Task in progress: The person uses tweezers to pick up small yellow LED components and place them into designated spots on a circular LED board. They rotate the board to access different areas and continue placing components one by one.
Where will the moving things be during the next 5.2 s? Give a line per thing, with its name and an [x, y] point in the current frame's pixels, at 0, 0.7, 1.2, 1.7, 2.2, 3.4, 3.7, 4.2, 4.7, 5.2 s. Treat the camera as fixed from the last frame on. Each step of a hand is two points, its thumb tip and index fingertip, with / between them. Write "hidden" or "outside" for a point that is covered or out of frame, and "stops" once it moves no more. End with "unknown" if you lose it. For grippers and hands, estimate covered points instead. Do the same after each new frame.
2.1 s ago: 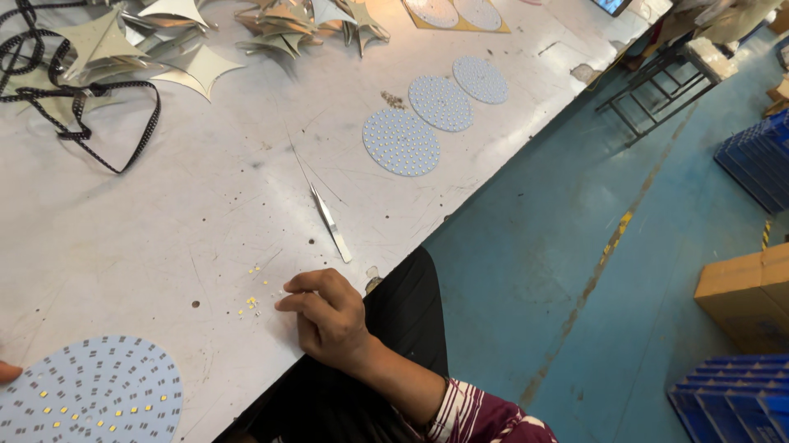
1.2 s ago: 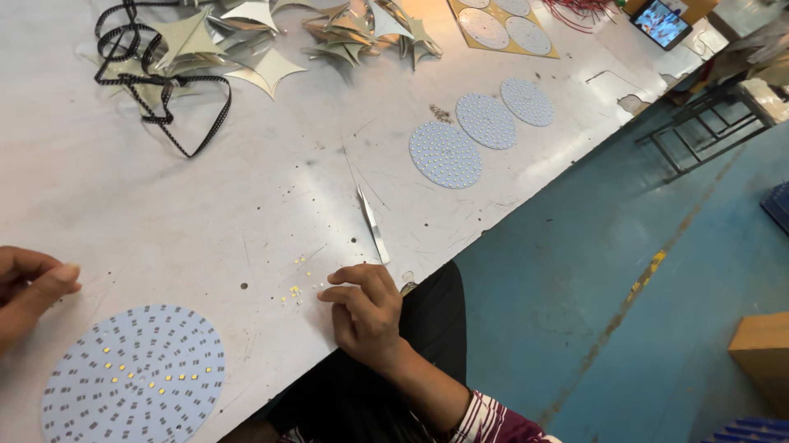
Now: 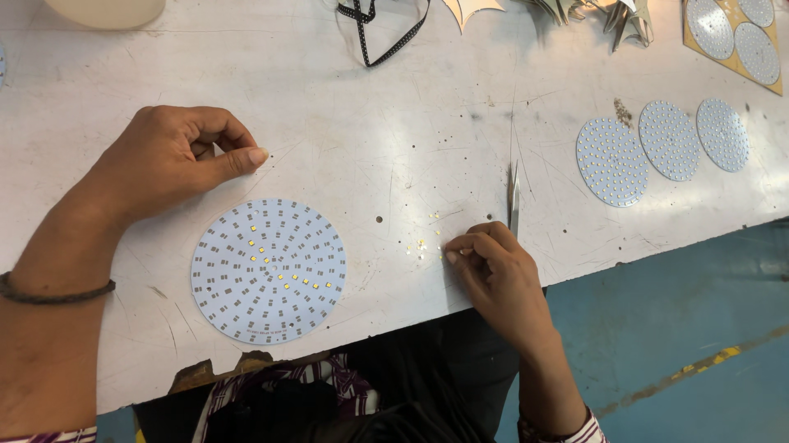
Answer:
right hand: [452, 255]/[451, 248] [448, 253]/[455, 247] [448, 240]/[447, 236] [450, 243]/[454, 242] [454, 262]/[444, 252] [428, 252]/[434, 251] [452, 248]/[450, 244] [417, 270]/[423, 264] [439, 260]/[440, 258] [412, 269]/[411, 258]

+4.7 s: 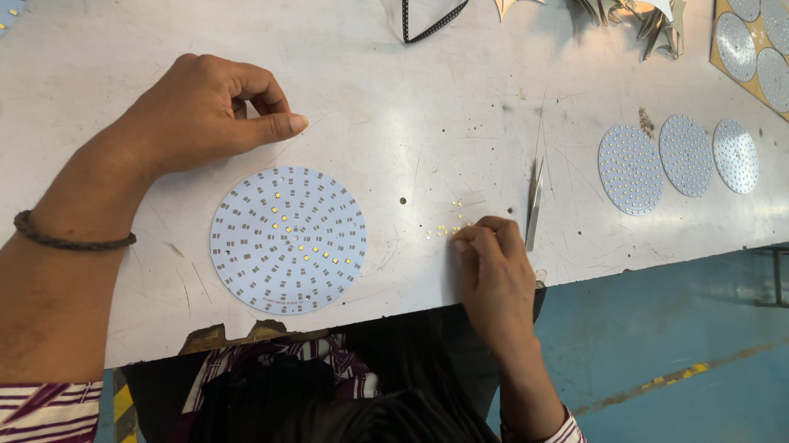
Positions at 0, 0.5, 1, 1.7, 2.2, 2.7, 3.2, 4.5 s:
pile of small yellow LEDs: [445, 228] [445, 228] [445, 228] [445, 228] [448, 228] [450, 228] [452, 228] [430, 249]
left hand: [300, 131]/[279, 126] [299, 131]/[277, 127] [299, 130]/[277, 126] [300, 131]/[279, 127] [283, 130]/[266, 124] [289, 130]/[271, 120] [300, 130]/[277, 126] [297, 132]/[277, 126]
right hand: [462, 244]/[464, 241] [436, 249]/[437, 238] [438, 238]/[446, 235] [448, 258]/[455, 250] [440, 242]/[445, 237] [446, 247]/[447, 238] [462, 249]/[472, 225] [449, 251]/[432, 243]

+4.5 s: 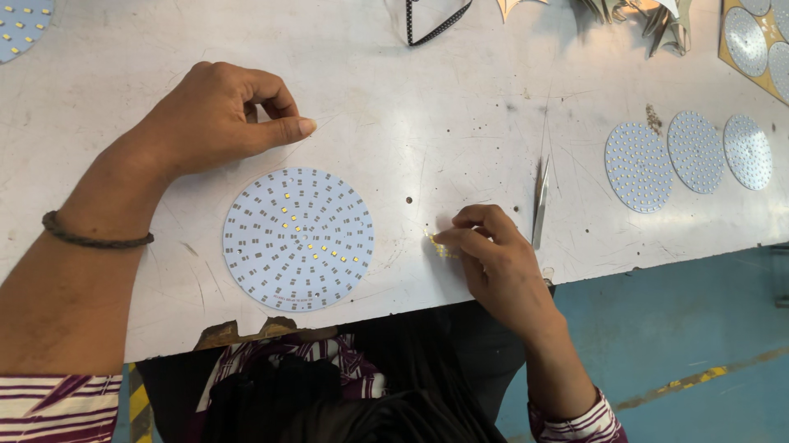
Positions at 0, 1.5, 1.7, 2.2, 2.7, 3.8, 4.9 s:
metal tweezers: [541, 204] [541, 204] [541, 204] [541, 204] [541, 204] [550, 197] [579, 257]
left hand: [309, 134]/[290, 128] [306, 131]/[286, 128] [305, 129]/[285, 127] [299, 129]/[283, 123] [289, 116]/[274, 117] [290, 115]/[276, 117] [280, 101]/[270, 107]
right hand: [458, 248]/[442, 239] [471, 214]/[461, 206] [526, 198]/[523, 190] [457, 222]/[457, 214] [462, 229]/[462, 218] [531, 200]/[553, 187] [585, 258]/[575, 238]

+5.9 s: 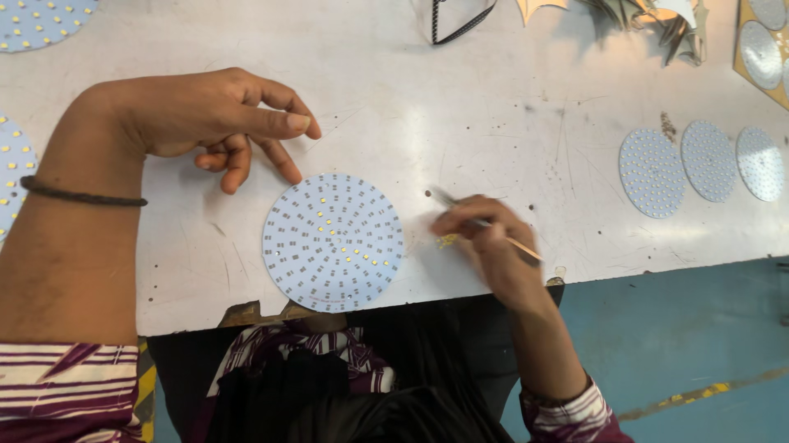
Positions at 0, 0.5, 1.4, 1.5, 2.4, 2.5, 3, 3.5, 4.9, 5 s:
metal tweezers: [491, 228] [523, 238] [511, 267] [513, 258] [479, 323] [488, 319] [477, 308] [482, 305] [468, 304] [495, 289]
partly filled circular LED board: [333, 242] [334, 251] [339, 236] [343, 229] [341, 238] stops
pile of small yellow LEDs: [448, 239] [432, 246] stops
left hand: [310, 127]/[309, 134] [310, 137]/[313, 140] [283, 101]/[311, 127] [284, 96]/[310, 122] [311, 120]/[334, 139] [313, 124]/[333, 143] [316, 128]/[335, 146] [318, 130]/[338, 146] [317, 143]/[328, 149] [317, 143]/[329, 151]
right hand: [497, 230]/[458, 219] [511, 231]/[500, 217] [514, 264]/[493, 248] [519, 252]/[498, 242] [457, 304]/[464, 297] [459, 294]/[468, 294] [451, 284]/[469, 291] [453, 283]/[470, 289] [429, 284]/[441, 282] [464, 271]/[474, 272]

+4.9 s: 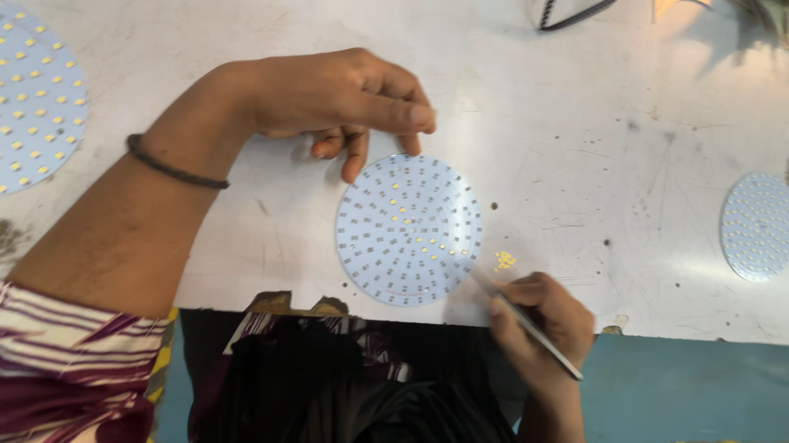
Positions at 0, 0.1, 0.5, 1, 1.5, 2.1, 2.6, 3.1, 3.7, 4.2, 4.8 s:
metal tweezers: [528, 325] [561, 315] [550, 318] [549, 322] [544, 315] [552, 293] [547, 291] [561, 322] [559, 320] [559, 320] [545, 318]
right hand: [492, 295]/[506, 296] [534, 289]/[544, 293] [522, 293]/[539, 298] [518, 298]/[534, 304] [517, 295]/[534, 297] [517, 286]/[532, 281] [517, 288]/[529, 282] [528, 309]/[547, 308] [523, 306]/[543, 305] [523, 304]/[539, 304] [514, 306]/[528, 300]

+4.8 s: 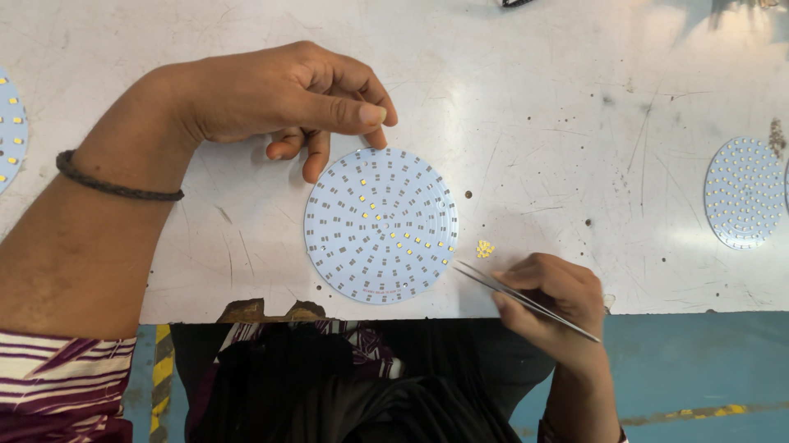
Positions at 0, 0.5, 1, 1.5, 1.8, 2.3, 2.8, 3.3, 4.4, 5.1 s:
metal tweezers: [528, 302] [543, 305] [543, 304] [540, 303] [511, 300] [504, 294] [541, 314] [534, 321] [522, 317] [523, 321]
right hand: [496, 292]/[510, 285] [512, 286]/[529, 290] [512, 285]/[530, 289] [503, 288]/[520, 290] [477, 293]/[493, 287] [475, 288]/[488, 282] [508, 292]/[527, 294] [504, 305]/[520, 302] [488, 303]/[503, 301] [491, 303]/[509, 301]

